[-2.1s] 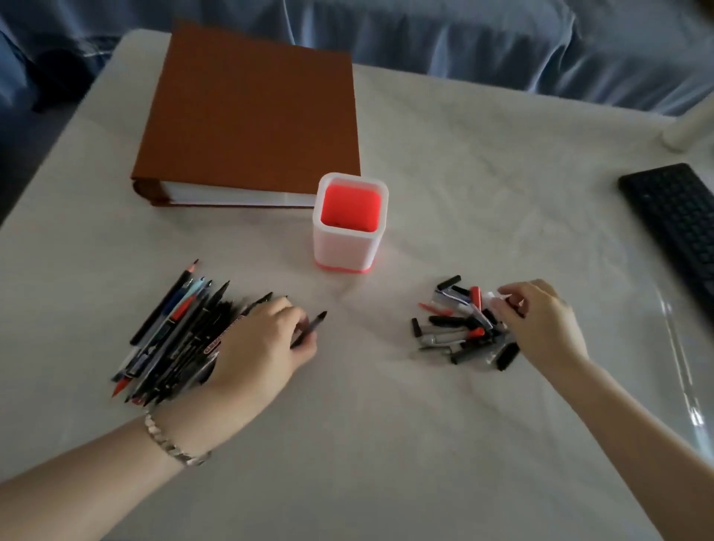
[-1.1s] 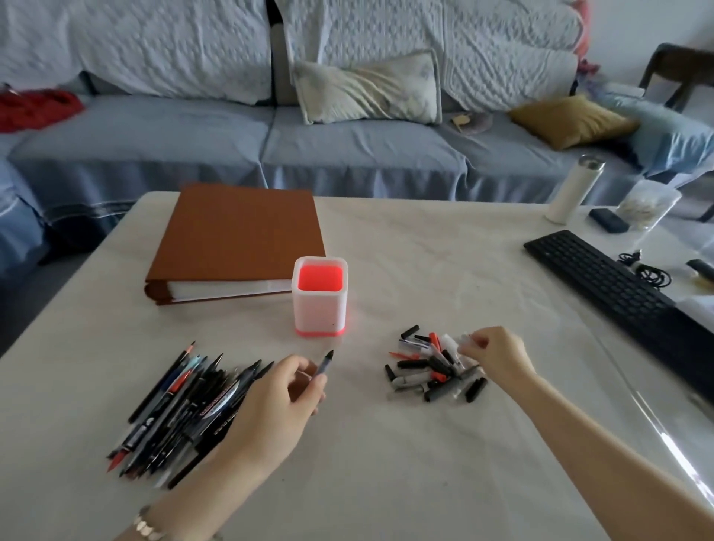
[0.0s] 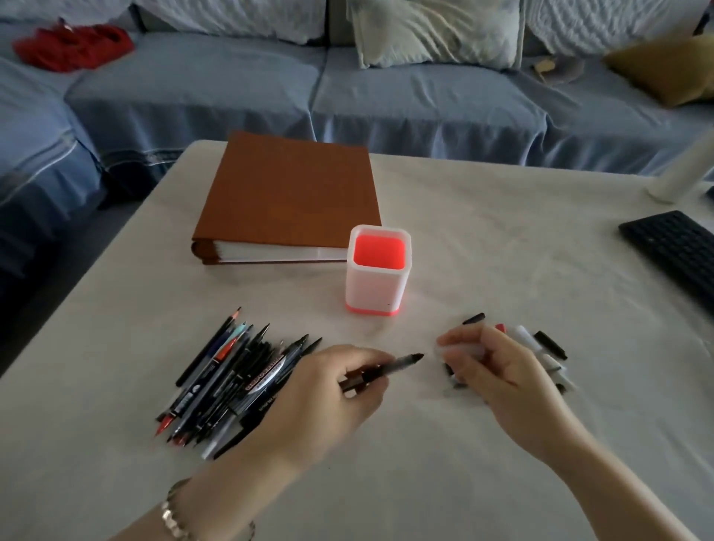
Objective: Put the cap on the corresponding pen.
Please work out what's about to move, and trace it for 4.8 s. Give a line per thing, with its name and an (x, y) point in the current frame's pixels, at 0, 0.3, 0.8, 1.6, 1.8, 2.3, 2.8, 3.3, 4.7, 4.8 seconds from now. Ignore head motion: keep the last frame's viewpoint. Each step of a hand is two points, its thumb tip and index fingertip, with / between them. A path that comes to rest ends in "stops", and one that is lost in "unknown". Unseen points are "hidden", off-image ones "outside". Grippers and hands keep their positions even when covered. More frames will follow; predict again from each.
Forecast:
blue gel pen: (374, 374) (372, 400) (408, 430) (396, 417) stops
frosted pen cap: (460, 351) (443, 384) (446, 414) (402, 350) stops
peach pen: hidden hidden (245, 445) (322, 393) (341, 383) (339, 390) (342, 396) (373, 405) (376, 417) (378, 417)
clear cap with silver tip: hidden hidden hidden hidden hidden hidden (486, 366) (459, 349) (392, 334) (393, 336)
black pencil with orange tip: hidden (243, 464) (243, 464) (243, 464) (243, 464) (243, 464) (243, 464) (243, 464) (296, 395) (301, 397)
left hand: (389, 378)/(407, 370) (402, 410)/(404, 372) (405, 431)/(403, 439) (313, 444)/(304, 415) (347, 381)/(336, 383) (340, 390)/(346, 386) (348, 396)/(351, 392) (380, 407)/(390, 398) (259, 468)/(272, 440) (259, 474)/(276, 444)
right hand: (440, 352)/(438, 347) (418, 378)/(416, 382) (420, 412)/(421, 418) (451, 354)/(447, 344) (505, 374)/(496, 360) (457, 382)/(455, 364) (472, 372)/(473, 361) (453, 351)/(458, 323) (367, 365)/(371, 335) (374, 372)/(378, 347)

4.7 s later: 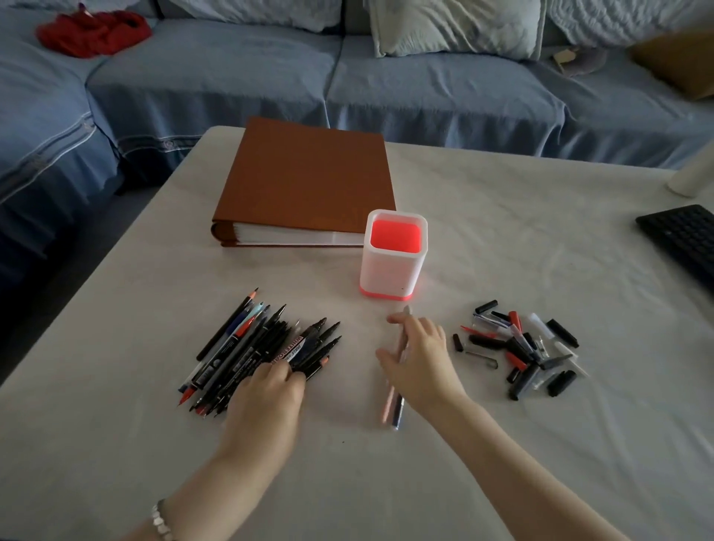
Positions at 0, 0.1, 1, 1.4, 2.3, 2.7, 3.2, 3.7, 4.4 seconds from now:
peach pen: (392, 390) (393, 393) (409, 381) stops
clear cap with silver tip: (407, 315) (407, 317) (406, 330) stops
black pencil with orange tip: (314, 369) (318, 371) (391, 360) (418, 353) (407, 382) (419, 370) (445, 393) (427, 384) (427, 384)
clear pencil cap: hidden hidden hidden (499, 326) (448, 370) (459, 350) (445, 337) (428, 329) (428, 329)
slim black pen: hidden hidden (318, 363) (318, 363) (318, 363) (318, 363) (338, 365) (353, 345) (389, 349)
slim black cap: (486, 307) (486, 307) (486, 307) (486, 307) (486, 307) (486, 307) (486, 307) (483, 304) (476, 331)
left hand: (276, 438)/(289, 412) (275, 444)/(293, 416) (377, 359)/(379, 359) (397, 362)/(403, 357) (411, 391)/(408, 385) (406, 374)/(408, 394) (293, 435)/(314, 402) (349, 348)/(352, 336) (383, 357)/(399, 358)
right hand: (382, 344)/(385, 316) (388, 352)/(391, 329) (517, 332)/(514, 331) (492, 330)/(484, 326) (441, 363)/(435, 366) (423, 354)/(413, 367) (441, 354)/(450, 332) (504, 297)/(486, 291) (464, 341)/(469, 326)

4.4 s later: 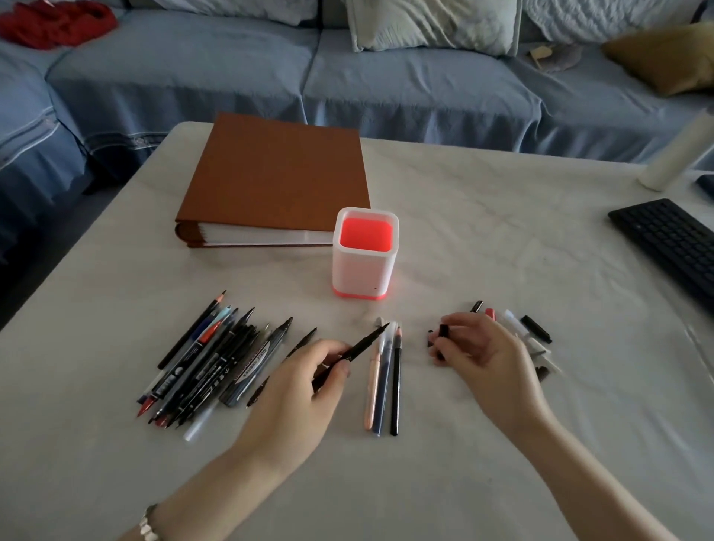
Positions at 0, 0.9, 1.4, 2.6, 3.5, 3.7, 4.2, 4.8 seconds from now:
slim black pen: (350, 355) (355, 381) (353, 395) (345, 382) (360, 385) stops
slim black cap: (444, 331) (417, 359) (403, 380) (370, 325) (364, 333) stops
black twin-tip marker: (291, 355) (291, 355) (291, 355) (298, 346) (326, 353) (332, 352) (352, 361) (361, 367)
black cap with clip: (457, 342) (457, 342) (457, 342) (457, 342) (461, 346) (454, 322) (434, 316) (399, 345)
left hand: (349, 362)/(364, 363) (362, 389)/(373, 367) (366, 399)/(374, 401) (276, 423)/(286, 387) (327, 363)/(330, 366) (334, 364)/(339, 364) (357, 370)/(366, 370) (371, 371)/(381, 353)
right hand: (434, 342)/(438, 327) (416, 351)/(408, 353) (405, 370)/(393, 375) (357, 328)/(357, 306) (467, 346)/(453, 327) (454, 332)/(437, 302) (432, 314)/(444, 295) (413, 340)/(416, 329)

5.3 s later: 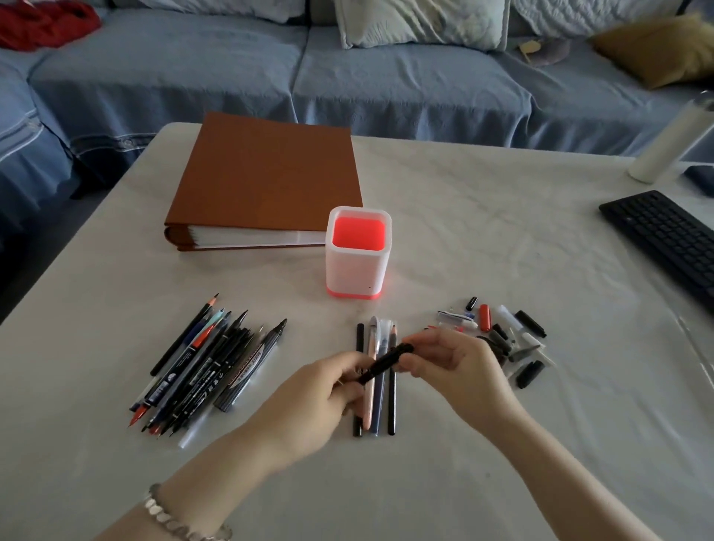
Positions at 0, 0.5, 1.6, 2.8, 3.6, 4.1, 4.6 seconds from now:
black twin-tip marker: (368, 375) (321, 353) (334, 355) (316, 354) (320, 345) (338, 352) (344, 378)
black cap with clip: (393, 357) (289, 303) (272, 339) (265, 338) (264, 339) (280, 342) (312, 354)
small black cap: (500, 331) (497, 326) (397, 369) hidden hidden hidden (464, 361)
small black cap: (425, 337) (425, 337) (425, 337) hidden (409, 350) (402, 362) (375, 394)
left hand: (358, 384)/(387, 379) (315, 322)/(320, 324) (323, 344)/(310, 334) (307, 338)/(298, 332) (311, 333)/(299, 326) (328, 343)/(315, 334) (352, 366)/(338, 362)
right hand: (402, 361)/(402, 350) (502, 329)/(499, 332) (389, 372)/(379, 366) (425, 324)/(434, 333) (409, 355)/(409, 350) (387, 370)/(380, 357) (369, 394)/(357, 396)

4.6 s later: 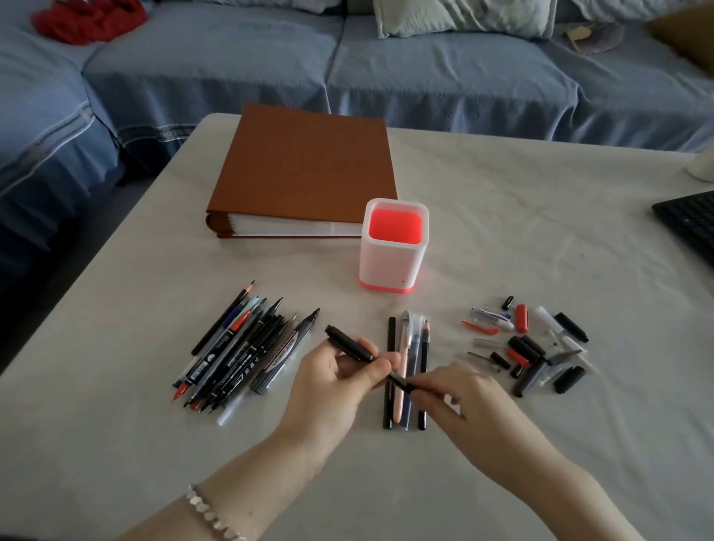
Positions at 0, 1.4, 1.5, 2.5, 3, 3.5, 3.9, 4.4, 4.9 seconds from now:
black cap with clip: (348, 344) (386, 314) stops
small black cap: (408, 388) (378, 401) stops
thick black marker: (284, 352) (353, 347) (353, 345) (375, 380) (368, 391) (378, 383) (390, 398) stops
thick black marker cap: (524, 349) (526, 341) (532, 329) (433, 362) (424, 362) (389, 316) (392, 338) stops
white gel pen: (234, 405) (234, 405) (234, 405) (234, 405) (234, 405) (280, 341) (321, 342) (370, 339) (400, 336)
white pen cap: hidden hidden hidden (569, 346) (569, 346) (569, 346) (569, 346) (563, 333) (557, 321)
left hand: (388, 358)/(374, 353) (360, 350)/(365, 341) (362, 350)/(368, 342) (409, 390)/(399, 382) (373, 370)/(364, 394) (267, 393)/(270, 377) (306, 386)/(306, 375) (354, 350)/(356, 360) (383, 346)/(394, 359)
right hand: (403, 387)/(391, 388) (522, 339)/(537, 334) (526, 326)/(534, 332) (444, 320)/(459, 370) (389, 363)/(396, 364) (366, 309)/(384, 313) (413, 318)/(418, 303) (572, 335)/(564, 332) (555, 315)/(554, 299)

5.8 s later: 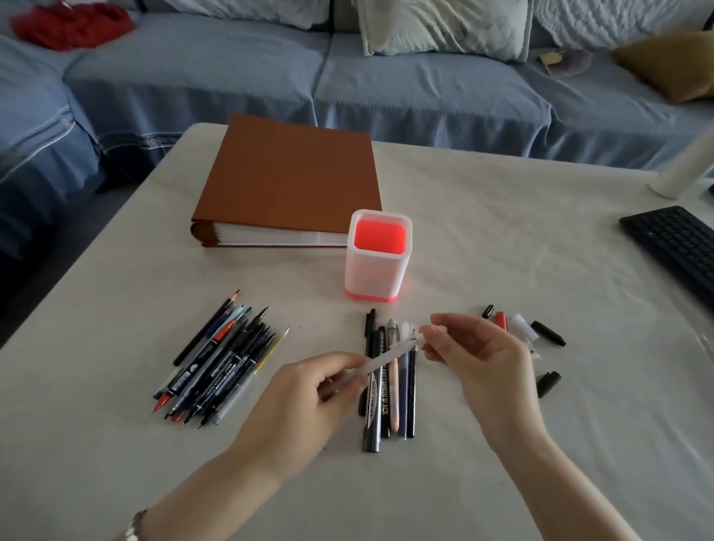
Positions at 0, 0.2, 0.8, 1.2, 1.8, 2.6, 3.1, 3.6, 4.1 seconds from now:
white gel pen: (374, 365) (377, 372) (392, 388) (348, 372) (358, 401) (336, 416) stops
white pen cap: (431, 334) (421, 354) (399, 356) (386, 357) (364, 336) (326, 344) stops
gold gel pen: (252, 375) (252, 375) (252, 375) (252, 375) (287, 362) (320, 356) (352, 356) (358, 359) (383, 380)
clear cap with metallic clip: (462, 365) (462, 365) (462, 365) (462, 365) (462, 365) (453, 348) (421, 333) (420, 338) (429, 356)
left hand: (370, 376)/(384, 373) (374, 383)/(372, 391) (380, 391)/(380, 414) (344, 379)/(347, 390) (257, 417)/(267, 394) (316, 364)/(325, 365) (347, 374)/(362, 360) (349, 376)/(363, 364) (375, 378)/(389, 395)
right hand: (425, 327)/(429, 319) (414, 344)/(410, 340) (418, 350)/(427, 393) (369, 359)/(367, 366) (351, 334)/(362, 309) (459, 346)/(452, 352) (434, 313)/(422, 327) (431, 316)/(418, 329) (392, 361)/(398, 364)

